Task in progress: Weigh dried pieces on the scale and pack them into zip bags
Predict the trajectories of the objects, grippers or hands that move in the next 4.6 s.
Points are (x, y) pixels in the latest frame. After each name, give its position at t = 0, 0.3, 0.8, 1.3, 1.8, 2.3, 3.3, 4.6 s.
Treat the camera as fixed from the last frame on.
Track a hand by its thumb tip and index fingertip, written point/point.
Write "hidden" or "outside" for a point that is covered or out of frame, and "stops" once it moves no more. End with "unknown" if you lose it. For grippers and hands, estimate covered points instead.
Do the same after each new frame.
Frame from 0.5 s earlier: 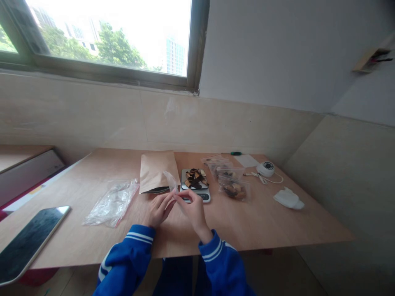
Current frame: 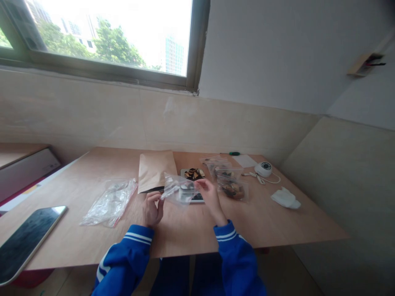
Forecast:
clear zip bag: (179, 189) (171, 192) (172, 192) (173, 193) (172, 196) (171, 197) (170, 199) (168, 200)
bunch of dried brown pieces: (194, 174) (194, 174) (196, 178) (188, 176) (192, 176) (188, 180) (169, 201) (168, 196)
right hand: (197, 182)/(195, 183) (194, 186)/(197, 178) (202, 185)/(204, 175) (182, 181)/(186, 167) (203, 186)/(199, 183) (187, 179)/(184, 174) (180, 174)/(180, 167) (167, 170)/(162, 177)

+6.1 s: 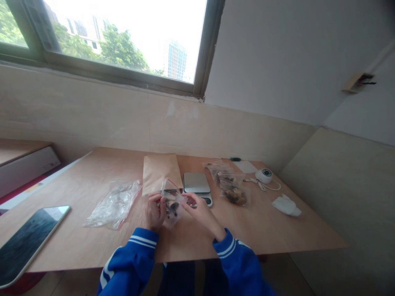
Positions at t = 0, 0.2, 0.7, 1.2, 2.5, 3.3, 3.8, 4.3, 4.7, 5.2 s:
clear zip bag: (172, 203) (175, 199) (188, 213) (187, 214) (192, 217) (191, 221) (193, 223) (193, 227) (188, 229) (184, 228)
bunch of dried brown pieces: (172, 206) (175, 202) (188, 218) (188, 218) (193, 222) (192, 224) (193, 228) (193, 230) (188, 233) (184, 230)
left hand: (162, 199)/(162, 198) (162, 197)/(163, 196) (172, 197)/(175, 196) (175, 198)/(175, 194) (177, 204)/(174, 207) (178, 206)/(177, 207) (180, 209)/(179, 206) (180, 211)/(179, 212) (180, 213)/(180, 212) (177, 211)/(178, 210)
right hand: (182, 202)/(181, 197) (192, 196)/(189, 197) (203, 200)/(200, 195) (202, 204)/(199, 202) (213, 204)/(208, 203) (210, 205)/(208, 205) (206, 209)/(203, 207) (207, 209)/(204, 212) (185, 210)/(184, 209) (181, 208)/(181, 209)

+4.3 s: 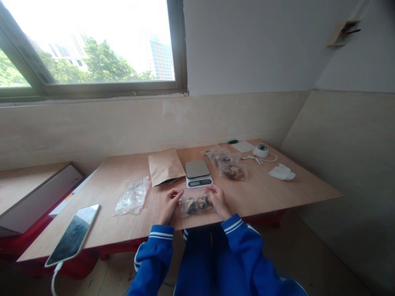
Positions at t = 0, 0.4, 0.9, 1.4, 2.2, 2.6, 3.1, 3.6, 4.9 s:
clear zip bag: (196, 202) (192, 204) (189, 204) (191, 203) (195, 201) (207, 195) (229, 169) (227, 176) (227, 167)
bunch of dried brown pieces: (196, 205) (193, 207) (189, 206) (192, 205) (195, 204) (207, 198) (229, 174) (226, 180) (228, 171)
left hand: (183, 192)/(183, 194) (183, 193)/(184, 193) (181, 192)/(182, 192) (179, 191)/(179, 192) (177, 189)/(179, 191) (176, 189)/(176, 188) (176, 190)/(177, 189) stops
right hand: (206, 187)/(205, 190) (187, 190)/(187, 190) (184, 190)/(185, 192) (188, 190)/(190, 192) (204, 188)/(200, 191) (215, 184)/(215, 187) (236, 157)/(236, 152) (227, 172)/(224, 168) (236, 165)/(232, 164)

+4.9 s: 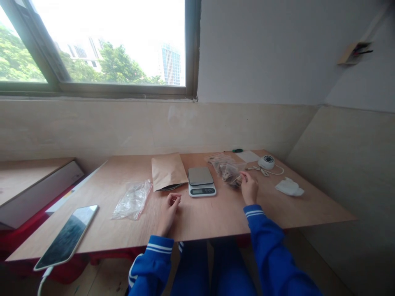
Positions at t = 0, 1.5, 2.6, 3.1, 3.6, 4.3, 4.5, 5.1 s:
clear zip bag: (232, 177) (239, 185) stops
brown paper pouch: (169, 172) (168, 169) (176, 190) (166, 186) (169, 173) stops
bunch of dried brown pieces: (233, 181) (239, 190) stops
bunch of dried brown pieces: hidden hidden hidden (169, 178) (201, 164) (201, 175) stops
left hand: (180, 197)/(180, 197) (164, 180)/(166, 178) (176, 199)/(178, 196) (168, 173)/(168, 174) (162, 161)/(159, 163) (160, 163)/(158, 165) (162, 165)/(160, 167) (164, 183)/(164, 180)
right hand: (242, 176)/(237, 173) (178, 220)/(169, 215) unknown

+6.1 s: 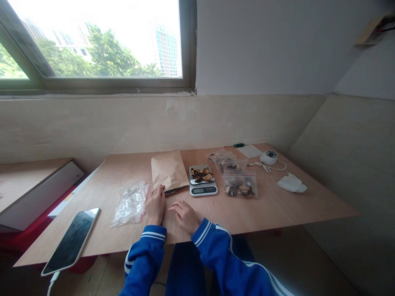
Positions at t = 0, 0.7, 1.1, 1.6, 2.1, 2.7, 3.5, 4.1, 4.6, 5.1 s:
clear zip bag: hidden (131, 203) (180, 180) (195, 186) (179, 189) (184, 188) (188, 187) (191, 190) (195, 191) (187, 190)
bunch of dried brown pieces: (202, 174) (202, 174) (202, 174) (202, 174) (200, 174) (199, 172) (195, 170) (198, 172) (197, 178) (188, 181)
left hand: (163, 191)/(164, 187) (135, 198)/(134, 200) (187, 204)/(190, 192) (190, 194)/(193, 192) (174, 194)/(175, 195) (177, 193)/(178, 193) (181, 191)/(182, 192) (189, 192)/(191, 187) (187, 193)/(190, 189) (179, 192)/(180, 187)
right hand: (178, 211)/(167, 210) (189, 205)/(181, 208) (190, 191)/(186, 185) (195, 191)/(196, 194) (202, 177)/(201, 171) (200, 178)/(198, 173) (197, 168)/(193, 168) (188, 179)/(189, 184) (191, 166)/(190, 175) (189, 173)/(182, 174)

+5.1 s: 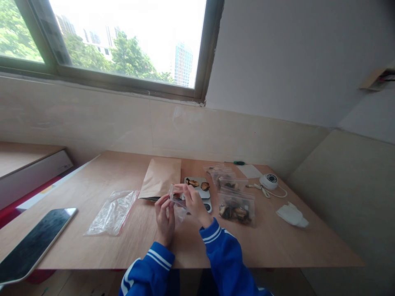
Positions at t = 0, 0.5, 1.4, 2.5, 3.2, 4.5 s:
clear zip bag: (180, 204) (177, 204) (178, 205) (176, 206) (188, 212) (193, 216)
bunch of dried brown pieces: (182, 194) (191, 184) (182, 197) (178, 200) (191, 210) (194, 222)
left hand: (170, 205)/(172, 200) (168, 204)/(170, 199) (168, 202)/(170, 199) (164, 202)/(166, 198) (170, 200)/(179, 200) (181, 207)/(182, 206)
right hand: (185, 185)/(176, 185) (192, 185)/(193, 183) (182, 179)/(177, 181) (190, 183)/(185, 181) (206, 199)/(204, 199) (211, 205)/(212, 201)

